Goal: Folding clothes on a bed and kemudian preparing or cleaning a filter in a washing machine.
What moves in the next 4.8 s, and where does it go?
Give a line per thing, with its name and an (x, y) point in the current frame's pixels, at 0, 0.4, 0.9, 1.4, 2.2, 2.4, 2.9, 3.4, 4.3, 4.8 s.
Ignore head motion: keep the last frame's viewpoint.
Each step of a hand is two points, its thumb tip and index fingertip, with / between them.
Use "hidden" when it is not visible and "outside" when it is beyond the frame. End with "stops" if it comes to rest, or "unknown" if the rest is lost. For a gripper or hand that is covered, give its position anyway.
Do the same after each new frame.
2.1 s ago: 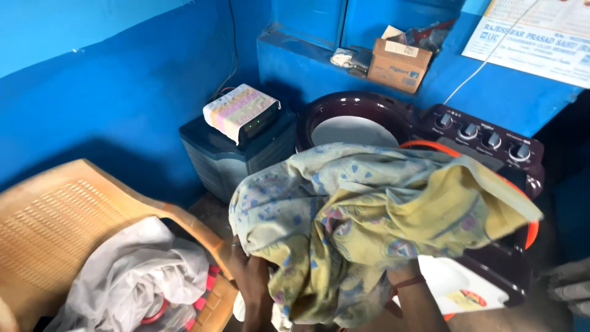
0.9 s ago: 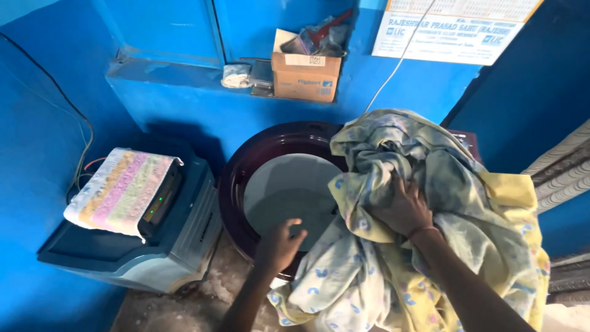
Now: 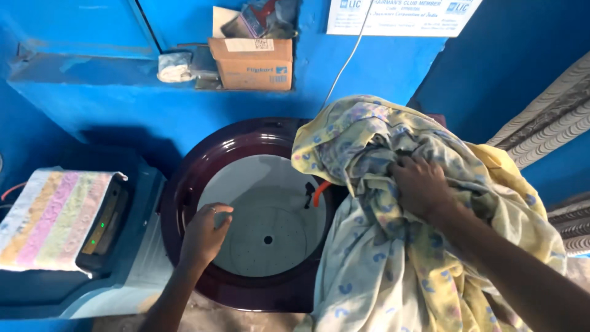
yellow and blue patterned bedsheet: (429, 217) (425, 212) (418, 211) (357, 145) stops
left hand: (230, 216)/(230, 208) (238, 215)/(237, 208) (257, 205)/(258, 204) (289, 200)/(290, 200) (306, 188)/(302, 187) (304, 188)/(303, 189) (300, 174)/(297, 178) (300, 172)/(295, 172) (290, 176)/(287, 172) (300, 167)/(295, 166)
right hand: (402, 191)/(393, 172) (330, 197)/(327, 146) (333, 165)/(340, 152) (287, 167)/(282, 159) (296, 178)/(294, 178) (296, 178)/(294, 177) (296, 163)/(287, 164) (302, 160)/(294, 160) (305, 173)/(305, 171) (302, 179)/(300, 179)

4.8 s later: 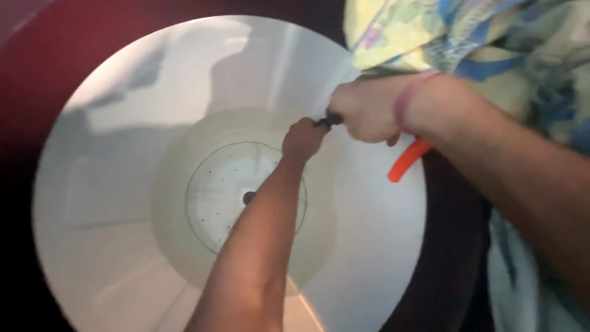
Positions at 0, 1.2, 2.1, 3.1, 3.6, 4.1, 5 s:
left hand: (326, 127)/(316, 128) (318, 137)/(313, 138) (287, 203)/(312, 159) (220, 171)/(229, 170) (194, 174)/(208, 164) (214, 192)/(226, 182) (215, 201)/(229, 190)
right hand: (363, 126)/(353, 130) (357, 109)/(339, 100) (386, 137)/(360, 132) (342, 195)/(325, 181) (314, 204)/(324, 192) (324, 211)/(338, 166) (312, 203)/(341, 164)

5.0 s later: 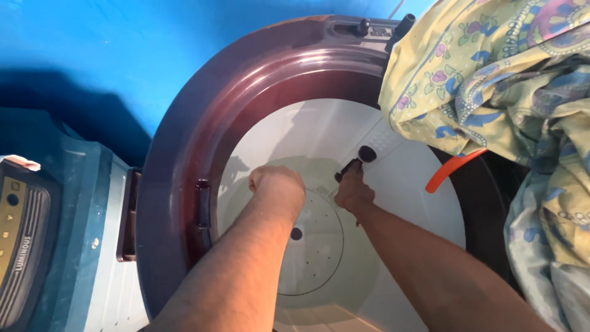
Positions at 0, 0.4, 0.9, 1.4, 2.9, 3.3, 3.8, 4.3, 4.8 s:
maroon lint filter with white mesh bag: (348, 170) (348, 170) (352, 158) (347, 158) (346, 163) (351, 194) hidden hidden hidden
left hand: (281, 207)/(285, 195) (281, 194)/(285, 184) (288, 202)/(287, 189) (284, 200)/(283, 185) (296, 200)/(297, 187) (283, 185)/(287, 178) (257, 184)/(254, 177) (262, 187)/(262, 179) (324, 156)/(330, 157)
right hand: (340, 195)/(362, 159) (336, 180)/(361, 154) (341, 157)/(358, 155) (357, 150)/(346, 160) (340, 169)/(345, 178) (346, 193)/(346, 190) (418, 185)/(419, 167) (447, 190)/(459, 169) (441, 154)/(430, 147)

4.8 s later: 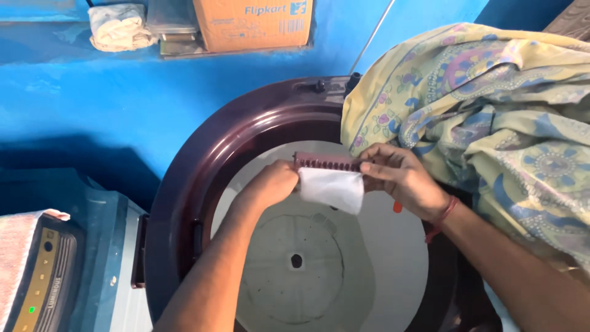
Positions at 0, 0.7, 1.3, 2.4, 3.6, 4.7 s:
maroon lint filter with white mesh bag: (330, 180) (348, 183) (333, 226) (336, 196) (337, 185) (334, 197)
left hand: (296, 173)/(303, 173) (305, 176)/(329, 187) (269, 200)/(268, 201) (275, 198)/(275, 197) (280, 196)/(278, 194) (280, 195)/(278, 190)
right hand: (366, 166)/(362, 162) (376, 152)/(368, 154) (335, 201)/(335, 201) (331, 201)/(339, 207) (339, 180)/(342, 188) (303, 216)/(312, 210)

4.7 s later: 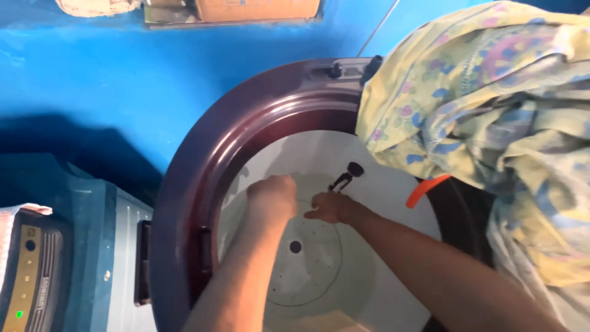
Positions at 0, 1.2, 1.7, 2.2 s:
yellow and blue patterned bedsheet: (507, 138) (507, 138) outside (486, 189)
left hand: (283, 200)/(281, 192) (334, 271)/(326, 240) (453, 233)/(418, 201) (507, 213)/(458, 232)
right hand: (307, 217)/(318, 208) (437, 298)/(432, 232) outside outside

